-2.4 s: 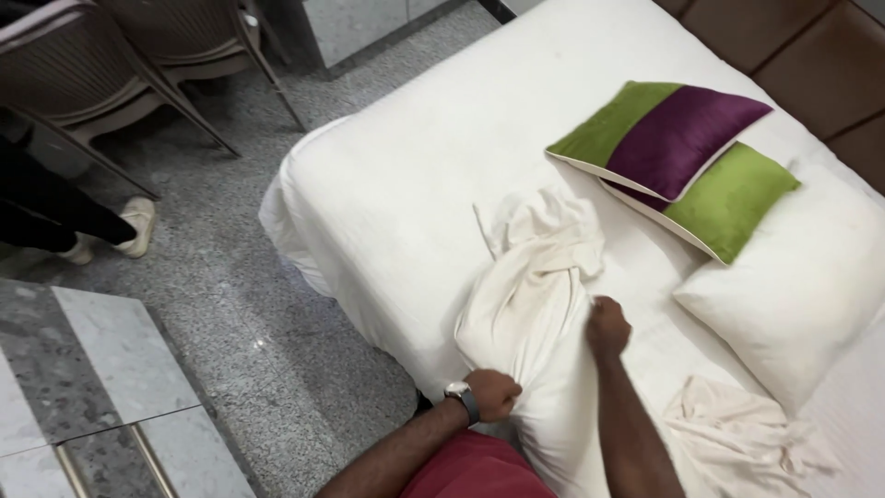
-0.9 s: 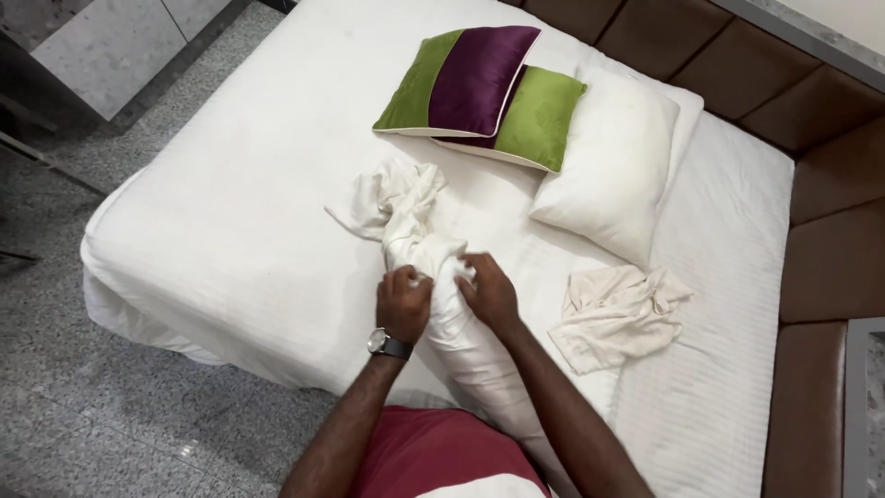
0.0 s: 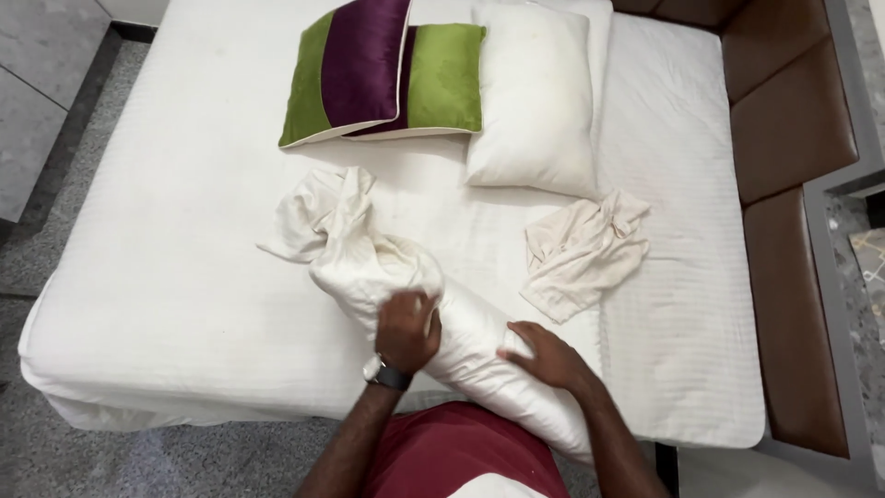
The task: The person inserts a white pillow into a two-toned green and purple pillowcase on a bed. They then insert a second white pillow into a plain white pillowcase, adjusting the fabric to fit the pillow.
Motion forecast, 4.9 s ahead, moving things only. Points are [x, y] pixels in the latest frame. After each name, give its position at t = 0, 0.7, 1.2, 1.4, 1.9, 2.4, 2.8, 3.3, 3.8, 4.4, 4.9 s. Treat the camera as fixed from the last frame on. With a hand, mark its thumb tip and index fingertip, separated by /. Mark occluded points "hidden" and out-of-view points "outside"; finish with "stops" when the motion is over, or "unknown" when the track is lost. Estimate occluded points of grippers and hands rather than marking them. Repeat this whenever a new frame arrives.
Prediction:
white pillow: [477, 353] [444, 327] [474, 303] [466, 291] [483, 297] [507, 310] [510, 336] [466, 345] [469, 327] [454, 270] [515, 316]
off-white pillowcase: [348, 242] [332, 256] [333, 258] [327, 251] [335, 257] [353, 282] [329, 284] [323, 287] [331, 247] [321, 231] [336, 272]
left hand: [435, 313]/[434, 294] [387, 301]/[389, 281] [380, 364]/[371, 349] [372, 323]/[354, 315] [397, 316]/[396, 318] [428, 364]/[425, 367] [406, 313]/[391, 277] [389, 291]/[391, 282] [407, 259]/[398, 256] [398, 251]/[390, 242] [438, 301]/[424, 289]
right hand: [504, 344]/[514, 326] [495, 344]/[499, 349] [476, 376]/[476, 373] [470, 350]/[470, 335] [409, 306]/[414, 304] [417, 244]/[417, 255] [421, 297]/[428, 290] [449, 309]/[470, 284] [468, 294]/[485, 309] [460, 266]/[482, 279] [448, 316]/[465, 325]

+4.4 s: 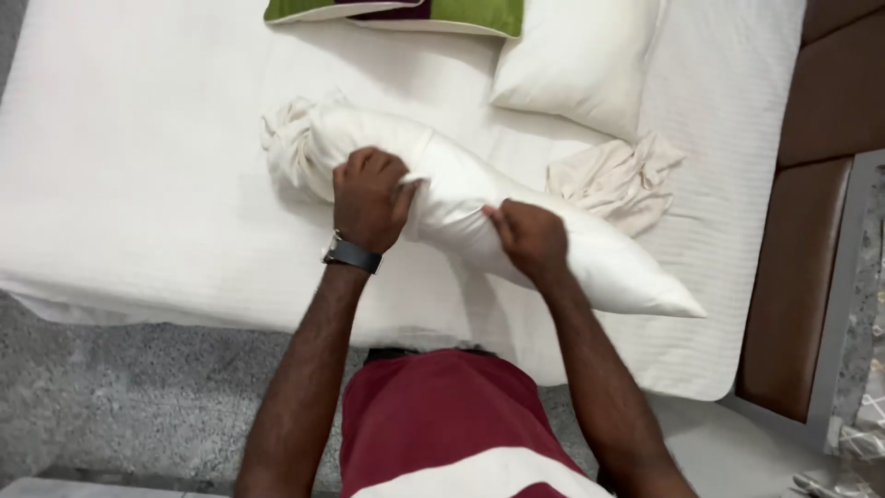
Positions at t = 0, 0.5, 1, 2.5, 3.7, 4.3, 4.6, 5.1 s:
white pillow: [477, 214] [535, 272] [485, 283] [484, 279] [522, 274] [504, 264] [495, 256] [500, 235]
off-white pillowcase: [325, 149] [336, 195] [329, 217] [313, 210] [316, 221] [303, 203] [367, 187] [359, 186]
left hand: [415, 184]/[407, 173] [453, 246]/[438, 231] [372, 255]/[367, 254] [415, 243]/[363, 199] [475, 270]/[471, 260] [375, 233]/[369, 239] [457, 311]/[455, 310] [404, 299]/[394, 301]
right hand: [485, 212]/[506, 228] [460, 262]/[477, 272] [415, 278]/[417, 254] [466, 220]/[492, 229] [349, 234]/[363, 213] [397, 202]/[407, 202] [495, 196]/[503, 190] [509, 272]/[542, 243]

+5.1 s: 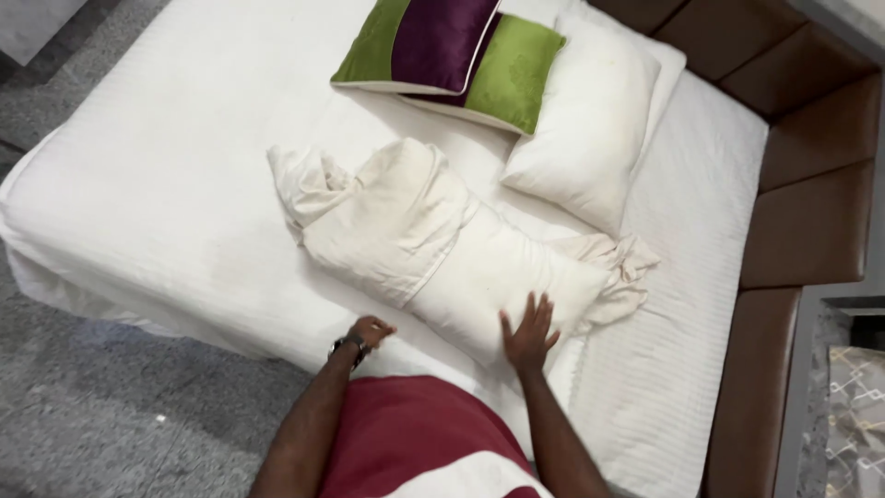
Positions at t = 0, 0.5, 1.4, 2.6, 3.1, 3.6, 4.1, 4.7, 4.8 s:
white pillow: [498, 281] [497, 284] [348, 165] [370, 318] [391, 334] [404, 315] [405, 318] [411, 259] [425, 290]
off-white pillowcase: [380, 219] [372, 210] hidden [258, 177] [284, 213] [277, 200] [269, 207] [334, 162] [348, 168]
left hand: [397, 328]/[385, 331] [399, 299]/[398, 300] [402, 287]/[394, 285] [283, 276]/[285, 274] [340, 336]/[340, 337] [349, 304]/[331, 286] [361, 248]/[356, 226] [392, 268]/[389, 266] [410, 277]/[408, 275]
right hand: [501, 315]/[534, 295] [526, 331]/[547, 343] [449, 322]/[461, 326] [359, 245]/[342, 225] [394, 278]/[392, 273] [414, 248]/[433, 240] [404, 262]/[411, 260] [414, 281]/[419, 250] [415, 257]/[424, 221]

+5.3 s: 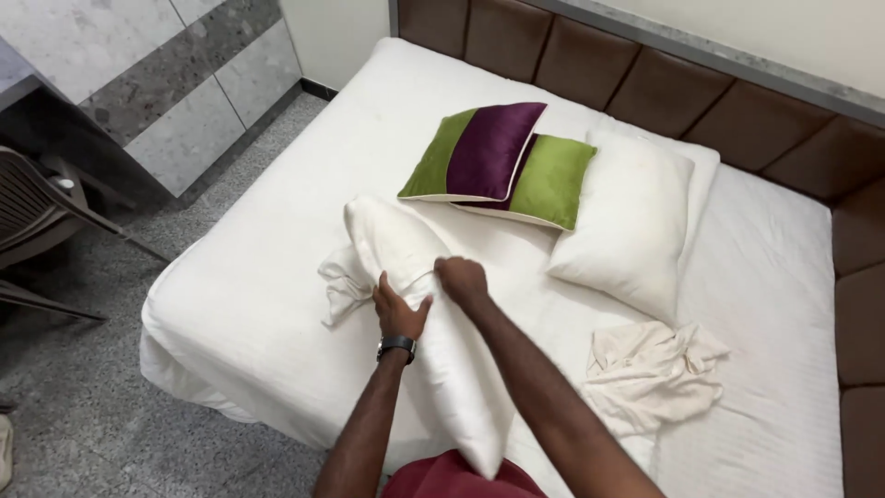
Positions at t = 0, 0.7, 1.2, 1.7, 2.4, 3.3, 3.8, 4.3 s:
white pillow: [449, 353] [422, 369] [440, 413] [429, 379] [444, 362] [450, 390] [457, 402] [446, 397]
off-white pillowcase: [391, 249] [372, 269] [365, 327] [333, 301] [384, 246] [387, 266] [395, 281] [382, 278]
left hand: [433, 299]/[383, 272] [365, 347]/[364, 345] [382, 434]/[382, 435] [346, 372]/[327, 363] [419, 312]/[411, 309] [420, 345]/[419, 338] [431, 383]/[426, 381] [424, 372]/[380, 351]
right hand: [438, 274]/[440, 268] [423, 284]/[422, 280] [448, 370]/[441, 365] [478, 339]/[490, 354] [405, 452]/[404, 447] [464, 346]/[465, 341] [475, 345]/[481, 332] [456, 364]/[455, 364]

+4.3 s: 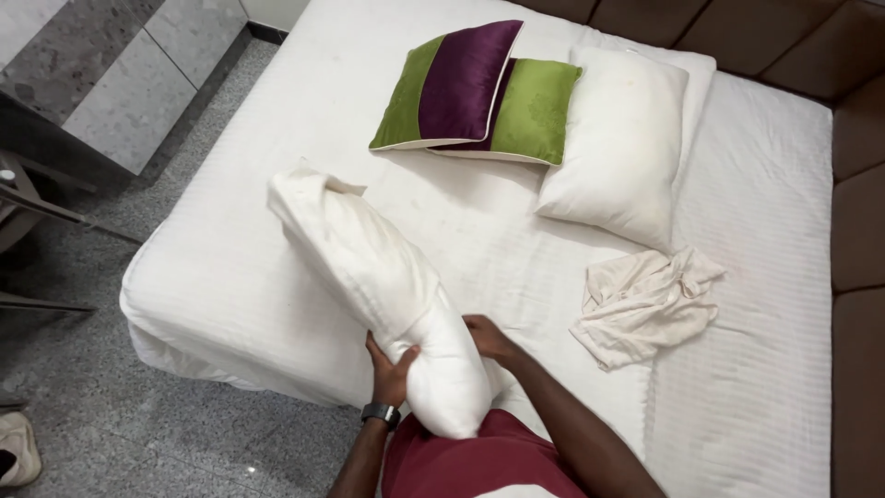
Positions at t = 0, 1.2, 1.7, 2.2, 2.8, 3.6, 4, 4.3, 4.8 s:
white pillow: [445, 367] [429, 330] [437, 342] [458, 391] [433, 352] [458, 348] [480, 390] [474, 357] [431, 369]
off-white pillowcase: [362, 256] [396, 207] [394, 224] [401, 279] [370, 238] [355, 236] [403, 248] [390, 248] [327, 271]
left hand: [419, 347]/[372, 329] [383, 298]/[373, 286] [382, 326]/[382, 323] [393, 405]/[396, 402] [400, 386]/[393, 358] [445, 317]/[392, 283] [462, 334]/[431, 302] [423, 333]/[421, 324] [371, 361]/[355, 358]
right hand: [452, 332]/[451, 331] [465, 269]/[455, 251] [468, 289]/[464, 285] [483, 351]/[480, 345] [436, 374]/[436, 377] [410, 265]/[406, 254] [479, 340]/[474, 330] [498, 325]/[505, 316] [405, 297]/[395, 278]

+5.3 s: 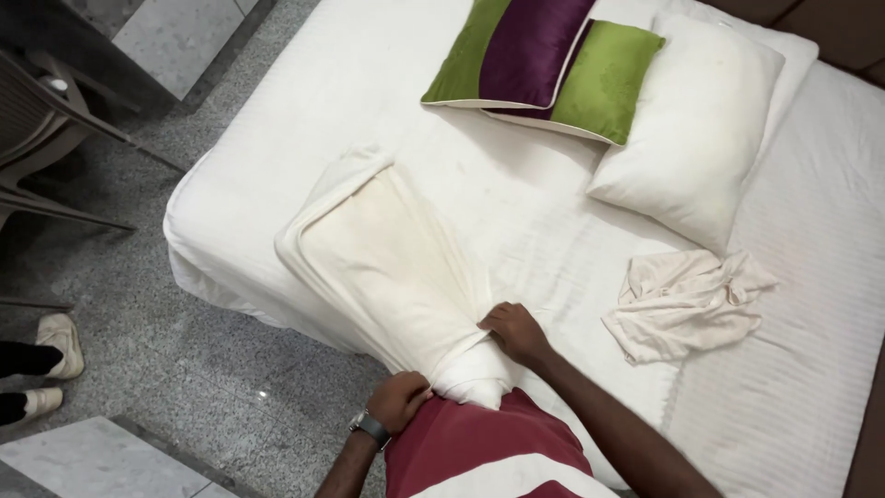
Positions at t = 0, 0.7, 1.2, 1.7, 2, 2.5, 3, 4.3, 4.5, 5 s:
white pillow: [470, 371] [482, 342] [483, 289] [501, 326] [502, 361] [485, 348] [453, 360] [461, 283] [458, 326] [482, 317]
off-white pillowcase: [387, 270] [377, 260] [459, 171] [463, 180] [472, 214] [441, 220] [417, 242] [368, 203] [375, 212] [403, 204]
left hand: [429, 389]/[425, 389] [460, 364]/[401, 333] [435, 305]/[423, 279] [502, 298]/[479, 263] [498, 317]/[484, 293] [453, 334]/[442, 347] [395, 368]/[392, 367] [422, 315]/[400, 289] [426, 312]/[395, 277] [481, 289]/[410, 248]
right hand: [490, 333]/[480, 328] [514, 296]/[506, 313] [452, 357]/[465, 356] [510, 265]/[502, 248] [523, 332]/[512, 323] [523, 287]/[523, 258] [486, 315]/[482, 314] [420, 327]/[426, 318] [452, 299]/[454, 273] [496, 296]/[496, 290]

